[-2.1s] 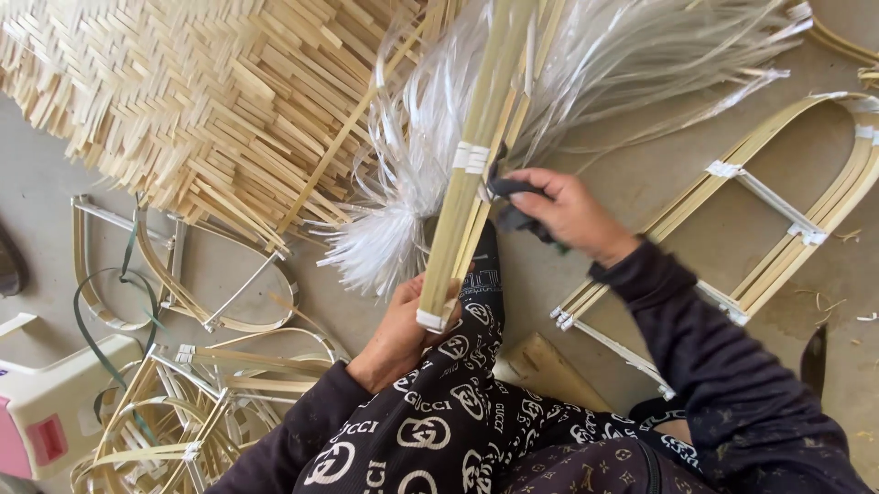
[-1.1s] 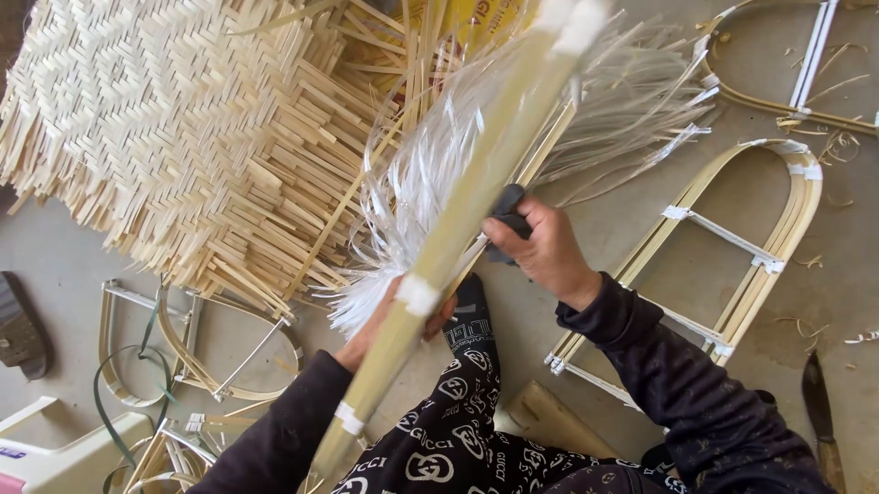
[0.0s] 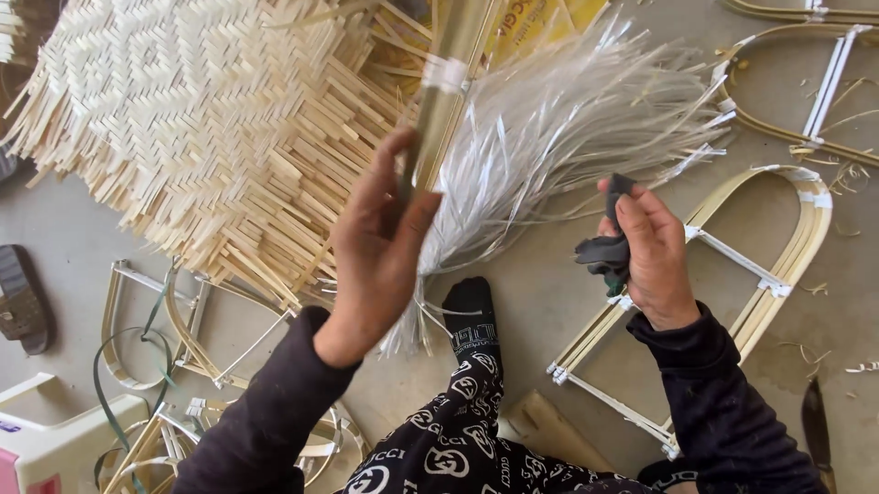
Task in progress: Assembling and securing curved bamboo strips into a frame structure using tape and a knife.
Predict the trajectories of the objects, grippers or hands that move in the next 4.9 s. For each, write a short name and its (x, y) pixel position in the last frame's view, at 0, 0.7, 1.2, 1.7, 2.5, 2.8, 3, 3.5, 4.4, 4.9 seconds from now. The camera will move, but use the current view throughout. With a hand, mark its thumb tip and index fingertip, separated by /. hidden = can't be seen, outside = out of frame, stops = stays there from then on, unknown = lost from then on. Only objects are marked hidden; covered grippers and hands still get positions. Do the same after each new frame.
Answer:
bunch of arched bamboo frames: (446, 75) (571, 152) (582, 172) (550, 197) (611, 184) (627, 202) (638, 198) (583, 209) (514, 204) (532, 207)
dark grey work glove: (608, 247) (572, 262) (543, 266) (533, 255) (583, 232) (620, 207) (639, 209) hidden hidden (478, 297)
left hand: (435, 199)/(401, 131) (494, 288)/(478, 212) (478, 282)/(487, 259) (477, 308)/(486, 318) (457, 325)/(476, 325) (455, 334)/(476, 329) (462, 336)/(481, 336) (454, 310)/(468, 323) (430, 299)/(473, 303) (436, 301)/(483, 305)
right hand: (624, 202)/(603, 190) (580, 213)/(564, 188) (528, 216)/(532, 227) (518, 218)/(516, 225) (576, 193)/(570, 197) (607, 174)/(603, 179) (632, 164)/(630, 167) (631, 156)/(632, 153) (455, 346)/(453, 327) (479, 307)/(478, 292)

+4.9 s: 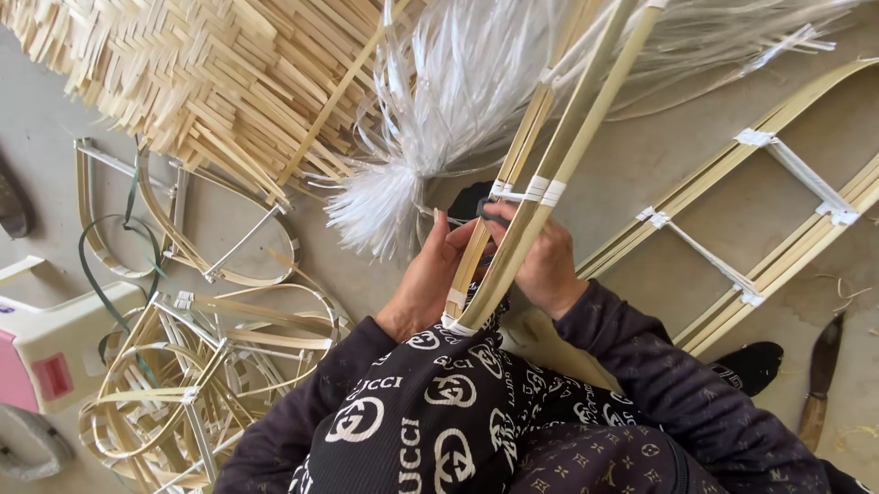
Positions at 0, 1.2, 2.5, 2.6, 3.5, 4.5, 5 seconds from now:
bunch of arched bamboo frames: (570, 103) (538, 50) outside outside (818, 248) (743, 228) (727, 233)
dark grey work glove: (489, 213) (548, 220) (530, 35) stops
left hand: (440, 215)/(494, 222) (469, 206)/(466, 159) (249, 197)/(250, 207) (341, 225)/(310, 171) (765, 164)/(813, 103) (682, 178)/(730, 120) (684, 179)/(717, 111)
right hand: (490, 225)/(491, 209) (542, 226)/(549, 210) (597, 137)/(669, 13) (837, 145)/outside outside (807, 224)/(827, 224) (817, 227)/(859, 209)

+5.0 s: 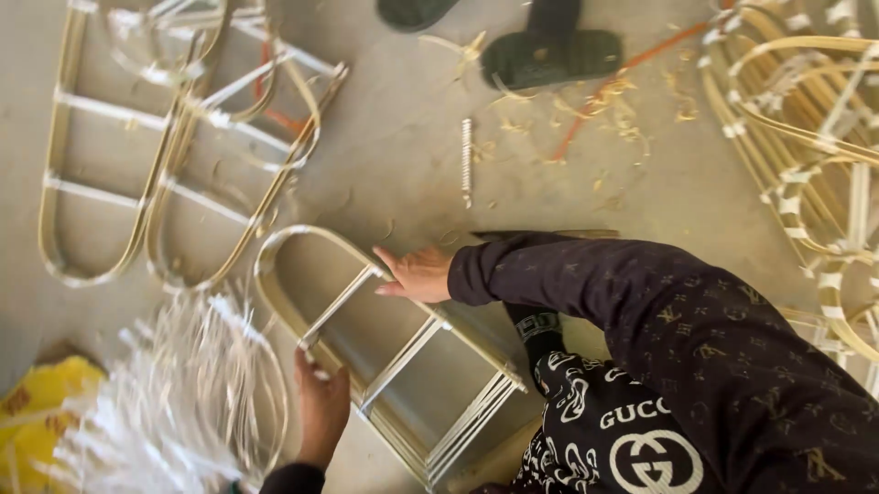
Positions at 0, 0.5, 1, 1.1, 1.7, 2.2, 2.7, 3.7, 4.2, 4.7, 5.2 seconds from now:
bunch of arched bamboo frames: (810, 110) (861, 91) (615, 176) (528, 240) outside outside outside (336, 398) stops
left hand: (344, 371)/(300, 346) (275, 379)/(227, 378) (350, 326)/(288, 279) (397, 338)/(300, 264) (157, 310)/(141, 254) (208, 283)/(174, 242) (247, 309)/(214, 281) (325, 381)/(282, 341) (322, 380)/(278, 340) (337, 368)/(277, 348) (337, 370)/(280, 348)
right hand: (383, 291)/(383, 247) (818, 149)/(852, 155) (650, 29)/(659, 52) outside/(582, 10) (287, 180)/(278, 213) (253, 230)/(261, 290) (286, 273)/(273, 301) (396, 292)/(376, 263) (391, 292)/(371, 262) (389, 299)/(369, 253) (390, 302)/(370, 255)

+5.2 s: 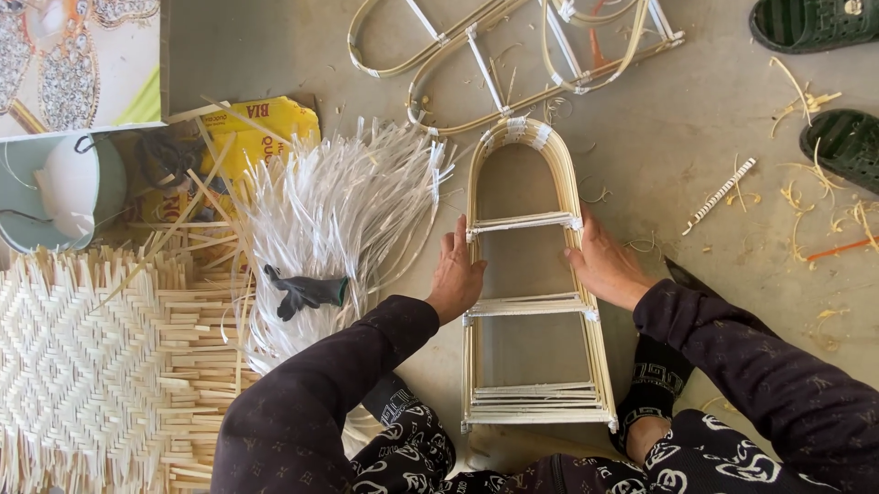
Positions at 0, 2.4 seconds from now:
left hand: (481, 266)/(459, 215) (694, 174)/outside

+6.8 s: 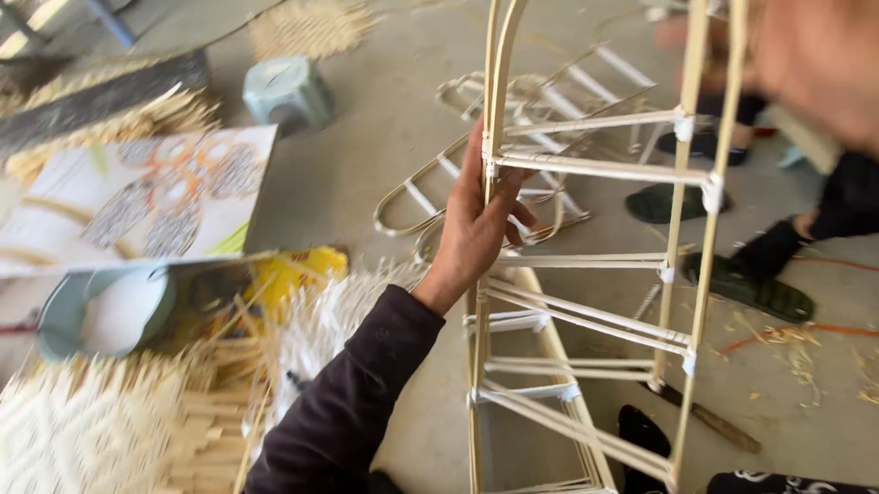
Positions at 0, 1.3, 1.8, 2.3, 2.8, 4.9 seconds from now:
bunch of arched bamboo frames: (597, 226) (517, 360) (516, 356) (516, 357) (518, 364) (501, 371)
left hand: (514, 181)/(485, 114) (465, 338)/(455, 302) (467, 334)/(452, 301) (467, 341)/(446, 303) (469, 341)/(445, 299) unknown

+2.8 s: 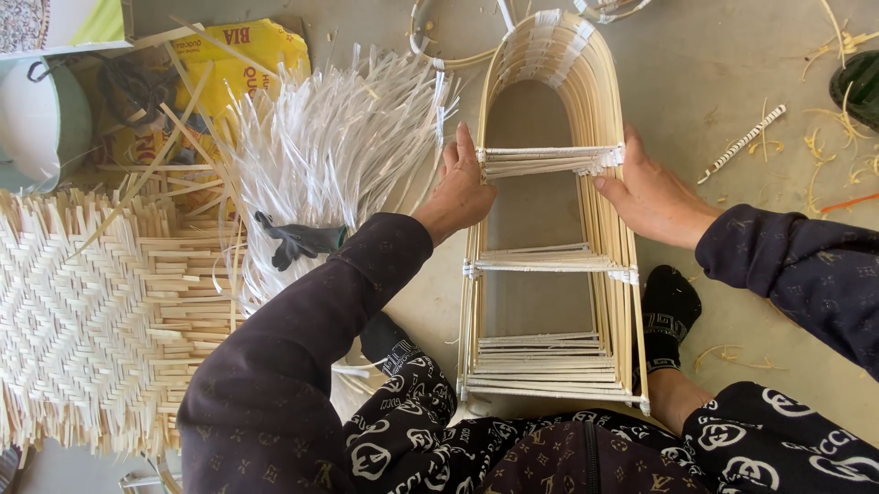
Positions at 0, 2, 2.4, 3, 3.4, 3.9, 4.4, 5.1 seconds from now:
bunch of arched bamboo frames: (552, 220) (527, 226) (527, 226) (527, 226) (527, 226) hidden hidden hidden
single arched bamboo frame: hidden outside outside outside (568, 252) (530, 230) stops
right hand: (601, 179)/(628, 119) outside outside outside (675, 232)/(683, 135) (603, 189)/(627, 122) (593, 193)/(617, 129) (580, 201)/(613, 123)

